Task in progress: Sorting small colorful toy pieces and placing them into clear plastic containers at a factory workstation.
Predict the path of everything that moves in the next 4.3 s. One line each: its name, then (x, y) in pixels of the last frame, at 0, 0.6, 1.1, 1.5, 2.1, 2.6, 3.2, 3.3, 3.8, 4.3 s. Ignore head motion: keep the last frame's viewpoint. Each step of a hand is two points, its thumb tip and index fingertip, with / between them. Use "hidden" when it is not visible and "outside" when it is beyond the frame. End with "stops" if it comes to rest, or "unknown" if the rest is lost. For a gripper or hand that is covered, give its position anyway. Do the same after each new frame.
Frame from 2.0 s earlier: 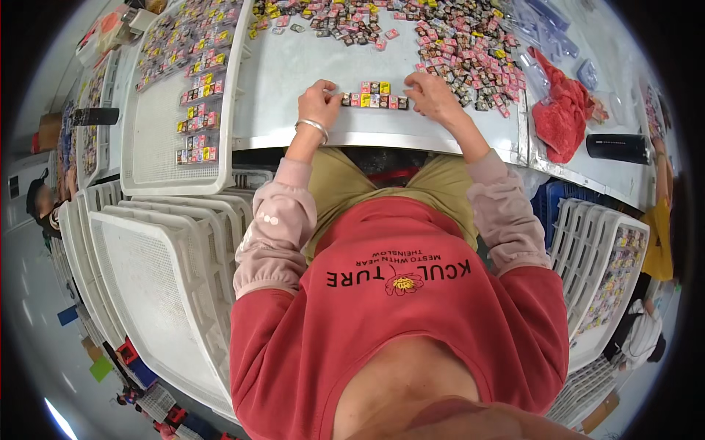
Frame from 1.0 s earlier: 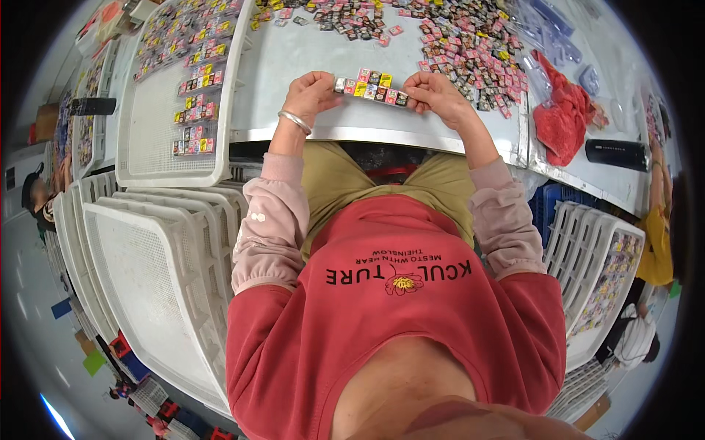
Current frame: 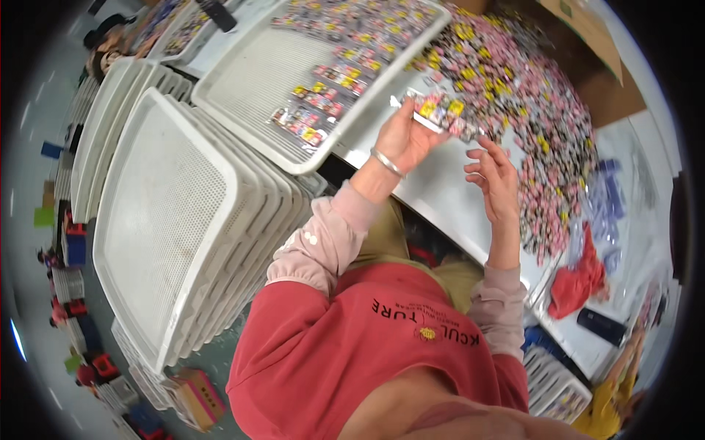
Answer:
clear plastic blister tray with colorful pieces: (446, 115) (255, 21) (292, 28) hidden hidden hidden hidden hidden hidden hidden
clear plastic blister tray: hidden hidden hidden hidden hidden hidden (576, 241) (574, 225) (459, 182) (461, 190)
left hand: (405, 93)/(433, 93) (243, 20)/(243, 21) (282, 24)/(276, 30) (280, 37)/(278, 34) outside (460, 180)/(464, 176) (447, 196)/(454, 192) (450, 194)/(456, 188) (441, 194)/(447, 175) (441, 184)/(446, 166)
right hand: (479, 151)/(472, 141) (459, 167)/(461, 159) (464, 176)/(467, 165) (461, 179)/(465, 166) (488, 172)/(486, 167) (568, 250)/(568, 247) (589, 240)/(591, 239) (581, 223)/(582, 215) (513, 152)/(517, 145) (505, 152)/(508, 149)

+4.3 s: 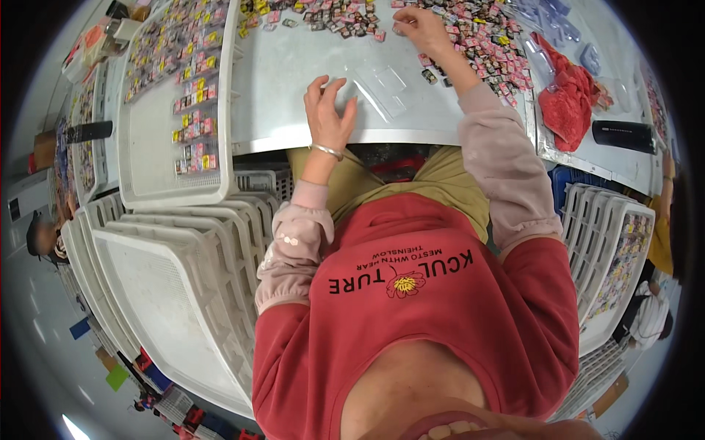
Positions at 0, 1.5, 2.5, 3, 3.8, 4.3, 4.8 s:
clear plastic blister tray: (377, 91) (391, 78) (380, 79) stops
small pink toy piece: (398, 29) (358, 80) (350, 84) hidden hidden hidden hidden
small black toy piece: hidden hidden (411, 60) (355, 84) (360, 86) (361, 85) hidden
small dark brown toy piece: hidden hidden hidden hidden (373, 13) (372, 70) (367, 87)
left hand: (354, 101)/(344, 82) (363, 108)/(365, 86) (349, 108)/(347, 85) (354, 106)/(355, 86) (347, 109)/(352, 85) (361, 109)/(363, 87) (355, 110)/(360, 86)
right hand: (398, 24)/(399, 20) (399, 38)/(392, 31) (410, 63)/(406, 52) (362, 84)/(362, 81) (374, 16)/(380, 8) (375, 66)/(373, 62) (379, 88)/(376, 85)

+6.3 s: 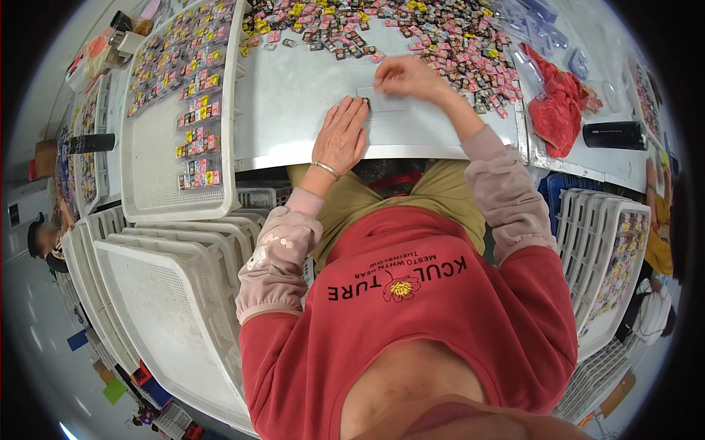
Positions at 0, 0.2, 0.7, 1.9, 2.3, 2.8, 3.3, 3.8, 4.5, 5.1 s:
small pink toy piece: (378, 85) (374, 107) (370, 100) hidden hidden hidden hidden hidden hidden hidden
small yellow toy piece: hidden hidden hidden hidden hidden hidden (404, 92) (396, 97) (386, 105) (386, 105)
small pink toy piece: hidden hidden hidden hidden hidden hidden hidden hidden (382, 59) (394, 101)
left hand: (362, 132)/(366, 105) (363, 134)/(369, 107) (361, 130)/(371, 101) (369, 128)/(375, 106) (368, 133)/(375, 109) (364, 136)/(371, 108) (378, 134)/(384, 108) (376, 137)/(381, 111) (373, 136)/(375, 108) (379, 138)/(382, 111)
right hand: (381, 85)/(378, 80) (375, 105)/(373, 103) (424, 32)/(423, 30) (383, 102)/(383, 100) (411, 65)/(406, 60) (417, 1)/(425, 6) (409, 81)/(404, 79) (388, 106)/(384, 105) (383, 57)/(383, 55) (393, 91)/(394, 88)

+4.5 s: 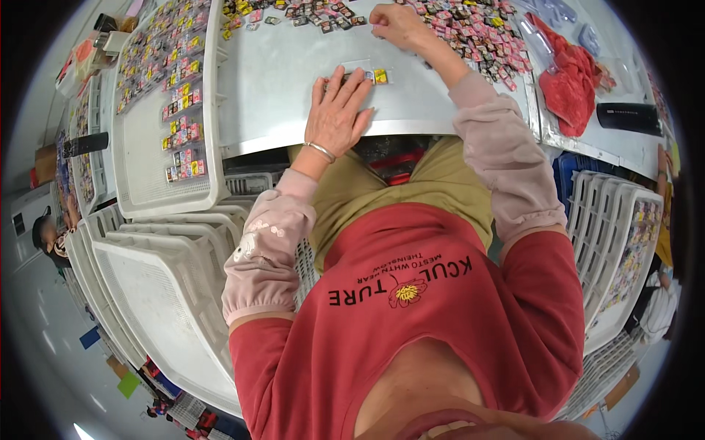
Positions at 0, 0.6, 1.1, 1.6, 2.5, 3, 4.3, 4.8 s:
clear plastic blister tray: (360, 74) (359, 73) (357, 74) (357, 74) (364, 73) (375, 79) (370, 79) (368, 78)
small pink toy piece: (374, 30) (391, 74) (386, 78) (385, 80) (388, 79) (401, 82) stops
left hand: (368, 111)/(368, 81) (375, 114)/(376, 84) (374, 112)/(375, 83) (373, 111)/(377, 80) (362, 94)/(348, 62) (368, 98)/(358, 74) (393, 98)/(399, 72) (336, 99)/(338, 86)
right hand: (376, 27)/(376, 25) (388, 62)/(388, 59) (387, 70)/(386, 67) (396, 75)/(385, 75) (392, 85)/(384, 64) (414, 83)/(410, 73) (444, 61)/(432, 47) (439, 63)/(426, 53)

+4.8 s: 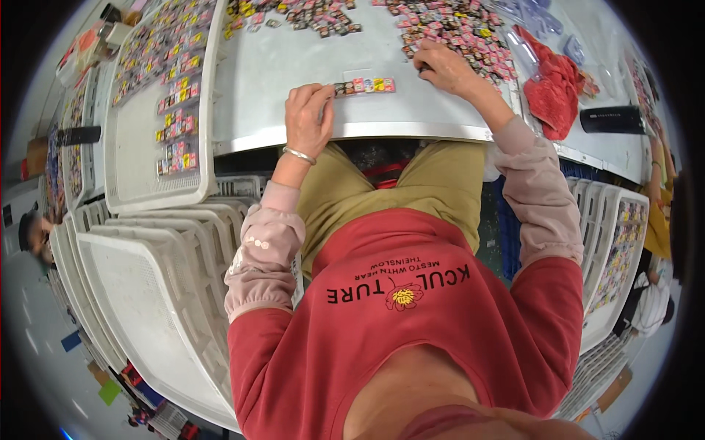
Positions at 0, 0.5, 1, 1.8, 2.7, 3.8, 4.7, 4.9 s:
clear plastic blister tray: (359, 84) (361, 87) (357, 83) (357, 89) (377, 81) (355, 89) (358, 91) (372, 88)
small black toy piece: (422, 68) (401, 55) (340, 77) (349, 71) stops
small yellow toy piece: hidden hidden hidden hidden (381, 68) hidden (359, 75) (359, 75)
left hand: (328, 102)/(331, 90) (359, 107)/(361, 83) (358, 106)/(358, 93) (353, 112)/(355, 93) (378, 105)/(379, 82) (356, 110)/(361, 90) (352, 111)/(353, 89) (365, 107)/(366, 86)
right hand: (426, 72)/(415, 63) (419, 66)/(413, 54) (351, 68)/(353, 64) outside (367, 65)/(364, 61) (360, 85)/(351, 78) outside outside

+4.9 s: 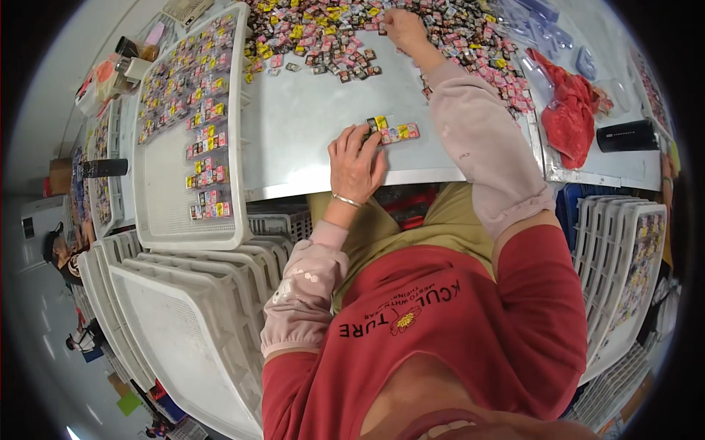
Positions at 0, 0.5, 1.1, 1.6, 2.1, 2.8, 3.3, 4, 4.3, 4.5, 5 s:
clear plastic blister tray: (384, 133) (375, 132) (374, 131) (372, 132) (355, 122) (123, 133) (144, 140) (147, 138) (143, 147) stops
small pink toy piece: hidden hidden hidden (344, 142) (327, 128) hidden hidden hidden hidden hidden hidden
small black toy piece: hidden hidden hidden (354, 140) (337, 125) hidden hidden hidden hidden hidden hidden
small dark brown toy piece: hidden hidden hidden (363, 137) (347, 124) hidden hidden hidden hidden hidden hidden
small pink toy piece: (371, 137) (371, 137) (371, 137) (371, 137) (356, 123) hidden hidden hidden hidden hidden hidden
small pale blue toy piece: (394, 134) (394, 134) (394, 134) (394, 134) (366, 127) hidden hidden hidden hidden hidden hidden
small yellow toy piece: (403, 132) (403, 132) (403, 132) (403, 132) (377, 126) hidden hidden hidden hidden hidden hidden
small pink toy piece: (413, 131) (413, 131) (413, 131) (413, 131) (388, 126) hidden hidden hidden hidden hidden hidden
small black toy piece: (371, 123) (371, 123) (371, 123) (371, 123) (338, 122) hidden hidden hidden hidden hidden hidden
small yellow toy piece: (381, 122) (381, 122) (381, 122) (381, 122) (354, 110) hidden hidden hidden hidden hidden hidden
small pale blue toy piece: (383, 25) (382, 110) (378, 121) (378, 121) (365, 106) hidden hidden hidden hidden hidden hidden
left hand: (379, 154)/(378, 133) (378, 157)/(378, 135) (374, 157)/(374, 132) (311, 127)/(305, 113) (319, 123)/(317, 119) (113, 148)/(114, 145) (130, 151)/(137, 150) (143, 148)/(146, 155) (148, 157)/(146, 154) (153, 149)/(150, 147) (150, 148)/(153, 145)
right hand: (382, 24)/(387, 19) (379, 108)/(380, 101) (404, 89)/(396, 83) (429, 108)/(416, 94) (394, 105)/(396, 109) (337, 127)/(327, 115) (358, 130)/(343, 116) (361, 127)/(347, 114) (359, 125)/(344, 111) (359, 120)/(347, 106) (361, 118)/(343, 104)

